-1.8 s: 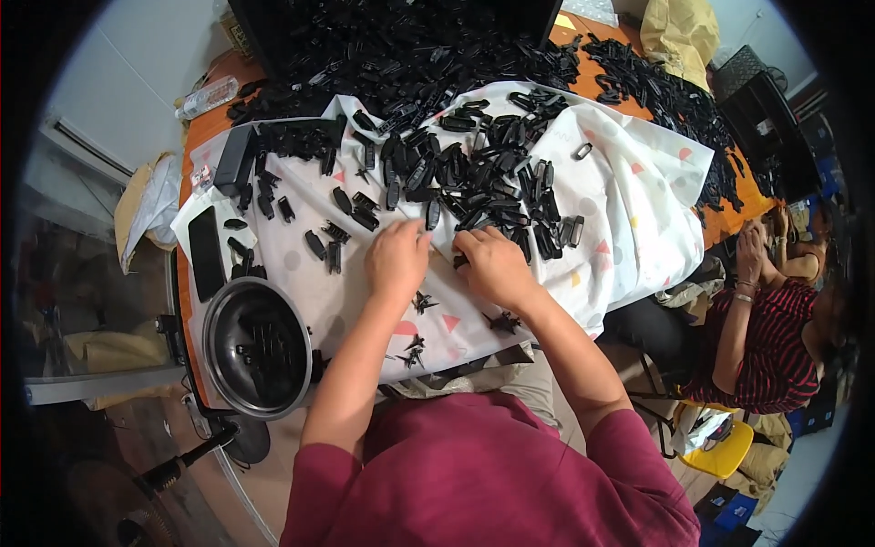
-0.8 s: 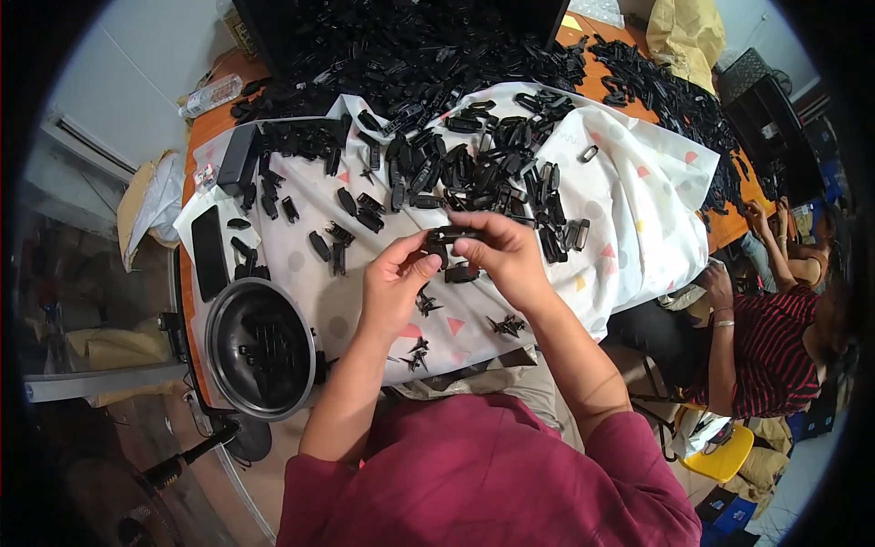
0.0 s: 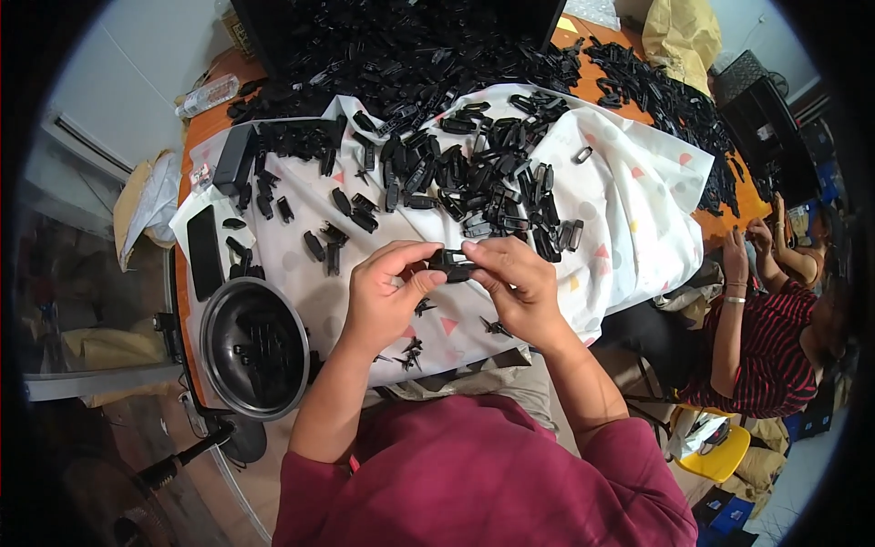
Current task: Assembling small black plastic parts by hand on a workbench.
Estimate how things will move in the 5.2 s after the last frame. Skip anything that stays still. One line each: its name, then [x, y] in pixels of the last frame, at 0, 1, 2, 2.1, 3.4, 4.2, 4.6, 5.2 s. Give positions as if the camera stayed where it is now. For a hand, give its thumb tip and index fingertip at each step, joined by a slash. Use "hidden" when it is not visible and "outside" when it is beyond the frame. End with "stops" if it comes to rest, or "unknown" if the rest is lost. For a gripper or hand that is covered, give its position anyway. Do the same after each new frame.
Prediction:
black plastic clip frame: [461, 258] [468, 274] hidden hidden hidden hidden hidden hidden
black oval plastic shell: [458, 275] hidden [455, 261] [457, 268] [440, 279] [425, 262] hidden hidden
black plastic clip frame: hidden hidden [481, 248] [479, 252] [458, 282] hidden hidden hidden
black oval plastic shell: [418, 201] [418, 201] [418, 201] [418, 201] [418, 201] [418, 201] [422, 216] [434, 246]
black plastic clip frame: hidden hidden hidden hidden hidden hidden [518, 215] [457, 241]
handful of assembled black plastic clips: hidden hidden hidden hidden [407, 297] hidden hidden [403, 261]
left hand: [441, 275]/[436, 248] [446, 283]/[447, 255] [448, 274]/[448, 264] [448, 271]/[449, 259] [442, 295]/[438, 264] [429, 227]/[431, 225] [419, 227]/[414, 219] [438, 258]/[435, 237]
right hand: [480, 272]/[468, 247] [465, 295]/[460, 268] [479, 252]/[472, 233] [477, 254]/[471, 234] [480, 291]/[463, 263] [472, 283]/[476, 268] [516, 216]/[518, 204] [465, 249]/[461, 231]

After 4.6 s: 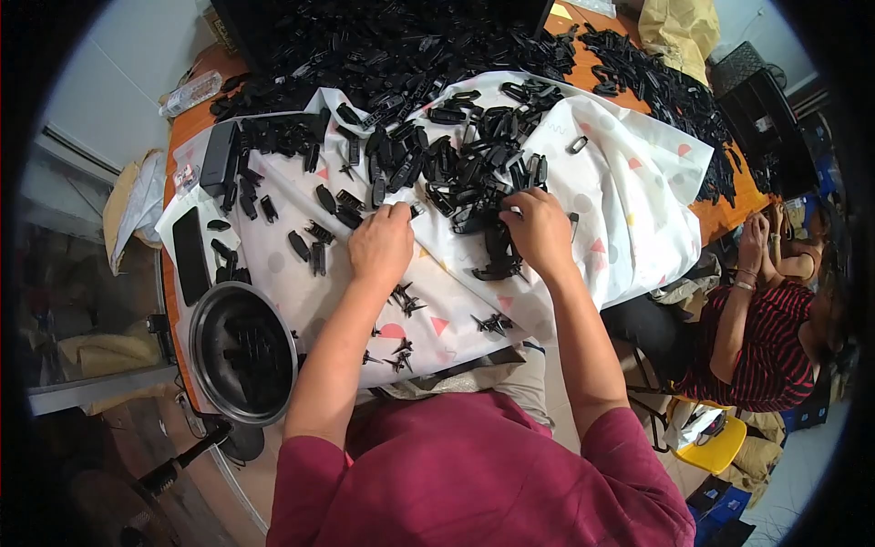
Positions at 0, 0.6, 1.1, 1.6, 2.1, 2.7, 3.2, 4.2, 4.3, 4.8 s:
black oval plastic shell: [410, 212] [422, 247] [427, 256] [429, 278] [461, 285] hidden hidden hidden hidden hidden
black plastic clip frame: [510, 209] [446, 240] [453, 260] [448, 282] hidden hidden hidden hidden hidden hidden
black oval plastic shell: hidden hidden hidden hidden hidden [403, 173] [428, 246] [442, 276] [442, 283] [442, 270]
black plastic clip frame: hidden hidden hidden hidden hidden [509, 206] [452, 222] [466, 274] [465, 282] [458, 276]
handful of assembled black plastic clips: hidden [390, 261] [389, 272] [395, 292] [423, 321] hidden hidden [405, 297] [403, 299] [412, 286]
left hand: [408, 223]/[402, 215] [426, 257]/[423, 235] [433, 271]/[425, 239] [431, 289]/[426, 266] [446, 285]/[448, 263] [399, 187]/[388, 174] [439, 247]/[436, 237] [437, 292]/[431, 262] [437, 300]/[434, 271] [449, 287]/[438, 255]
right hand: [508, 210]/[510, 197] [455, 248]/[449, 230] [473, 272]/[457, 244] [480, 296]/[455, 269] [462, 303]/[466, 275] [503, 217]/[506, 191] [461, 233]/[458, 206] [488, 288]/[474, 262] [487, 296]/[469, 270] [477, 290]/[467, 269]

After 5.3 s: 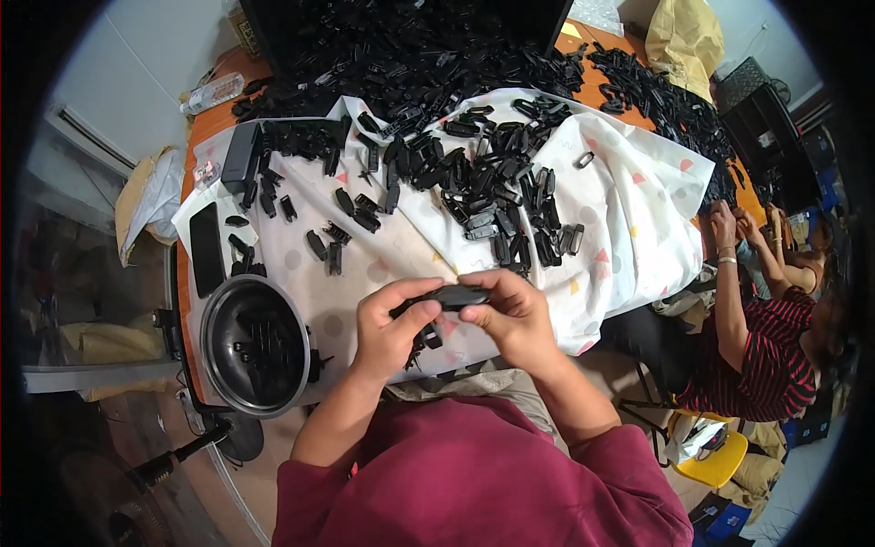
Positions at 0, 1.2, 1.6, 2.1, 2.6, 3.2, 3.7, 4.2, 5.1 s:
black oval plastic shell: [461, 295] [421, 339] [437, 330] [441, 326] [452, 346] [457, 368] [467, 373] [472, 354] [481, 389]
handful of assembled black plastic clips: [417, 320] [373, 354] [392, 356] [401, 340] [409, 355] [420, 376] [423, 384] [421, 367] [432, 400]
left hand: [432, 307]/[433, 282] [418, 357]/[403, 322] [433, 355]/[419, 321] [438, 334]/[435, 314] [453, 357]/[445, 332] [453, 384]/[448, 352] [459, 388]/[463, 365] [465, 368]/[463, 333] [484, 422]/[476, 374]
right hand: [461, 316]/[459, 283] [437, 352]/[432, 323] [447, 341]/[446, 309] [451, 344]/[466, 321] [466, 362]/[466, 319] [468, 381]/[460, 352] [472, 407]/[468, 353] [482, 375]/[480, 338] [499, 413]/[497, 360]

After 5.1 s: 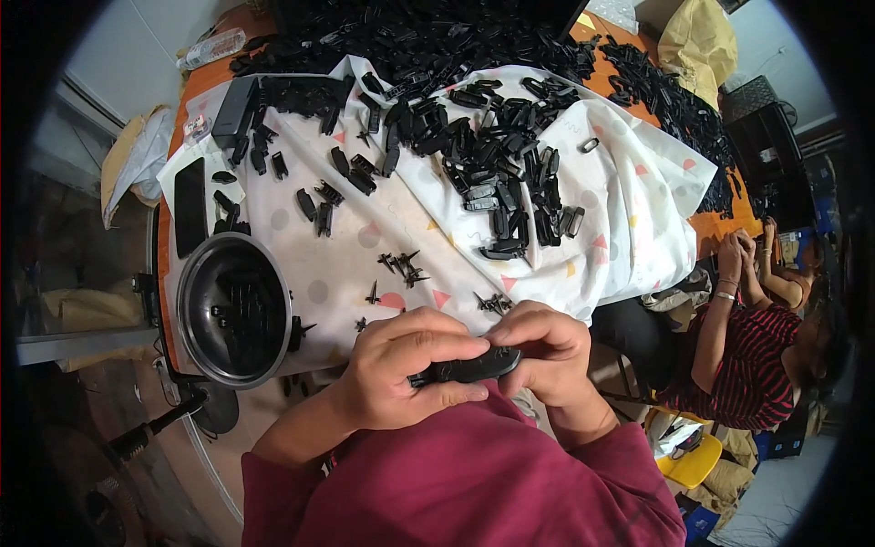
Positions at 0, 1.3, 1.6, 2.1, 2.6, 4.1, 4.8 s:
black oval plastic shell: [481, 365] [469, 305] [465, 319] [472, 323] [469, 335] hidden hidden
black plastic clip frame: hidden hidden hidden hidden hidden [526, 230] [487, 238]
handful of assembled black plastic clips: [427, 375] [424, 327] [424, 335] [439, 359] [422, 340] hidden hidden
left hand: [481, 401]/[478, 348] [463, 323]/[458, 293] [465, 338]/[461, 300] [459, 334]/[464, 298] [464, 345]/[458, 312] [471, 232]/[462, 209] [463, 248]/[458, 220]
right hand: [499, 392]/[500, 334] [483, 321]/[472, 294] [475, 335]/[470, 312] [481, 348]/[479, 313] [468, 352]/[486, 316] [532, 226]/[540, 204] [500, 257]/[491, 227]

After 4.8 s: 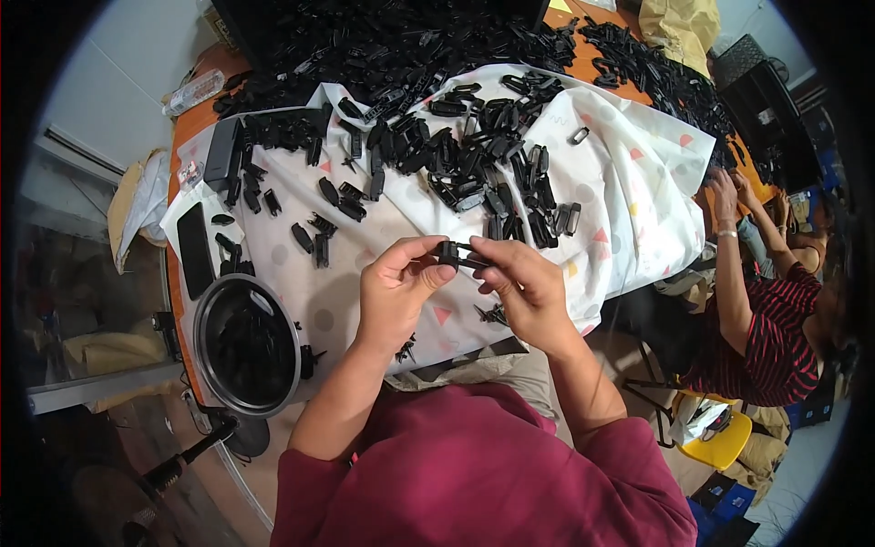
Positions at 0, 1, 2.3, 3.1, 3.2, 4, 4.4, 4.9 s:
black oval plastic shell: [447, 253] [461, 281] hidden hidden hidden hidden hidden hidden
black oval plastic shell: hidden hidden [427, 234] [438, 255] [438, 252] [400, 222] hidden hidden
black plastic clip frame: hidden hidden [457, 212] [452, 256] [452, 253] hidden hidden hidden
black oval plastic shell: hidden hidden hidden hidden hidden hidden [388, 184] [434, 205]
black plastic clip frame: hidden hidden hidden hidden hidden hidden [441, 178] [450, 199]
handful of assembled black plastic clips: hidden hidden [397, 253] [410, 269] [411, 269] [390, 264] [392, 252] [395, 231]
left hand: [450, 268]/[443, 240] [440, 276]/[449, 257] [433, 249]/[425, 227] [442, 269]/[441, 245] [443, 262]/[439, 236] [367, 210]/[383, 205] [384, 189]/[370, 192] [435, 229]/[431, 190]
right hand: [488, 273]/[474, 245] [461, 299]/[467, 270] [452, 214]/[448, 189] [456, 244]/[459, 252] [455, 245]/[459, 250] [421, 225]/[429, 202] [438, 189]/[440, 171] [456, 195]/[445, 185]

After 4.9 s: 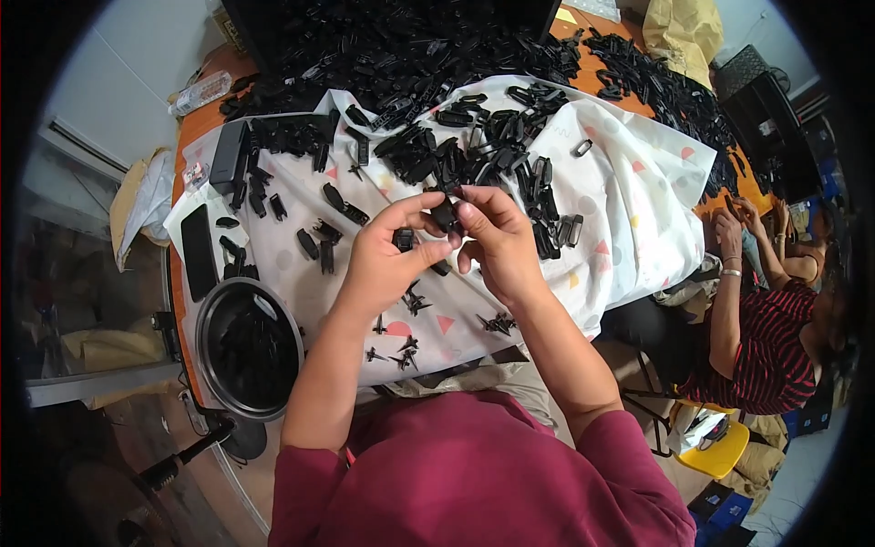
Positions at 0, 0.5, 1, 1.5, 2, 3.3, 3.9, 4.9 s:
black oval plastic shell: [442, 215] [443, 257] [453, 262] hidden hidden hidden hidden hidden
black plastic clip frame: [458, 209] [468, 257] hidden hidden hidden hidden hidden hidden
black oval plastic shell: [440, 267] [440, 267] [440, 267] [440, 267] [452, 250] [453, 281] [421, 311] hidden
black plastic clip frame: hidden hidden hidden hidden [503, 243] [470, 279] hidden hidden
handful of assembled black plastic clips: [403, 239] [411, 269] [418, 295] [391, 252] hidden [418, 292] [397, 350] [263, 320]
left hand: [442, 238]/[439, 199] [443, 268]/[445, 239] [436, 263]/[440, 243] [411, 248]/[409, 245] [435, 263]/[439, 248] [446, 292]/[441, 267] [391, 309]/[414, 295] [398, 296]/[398, 283]
right hand: [464, 205]/[453, 195] [481, 250]/[478, 252] [451, 274]/[455, 264] [460, 200]/[453, 173] [514, 244]/[508, 231] [495, 291]/[478, 267] [434, 324]/[442, 309] [529, 246]/[519, 235]

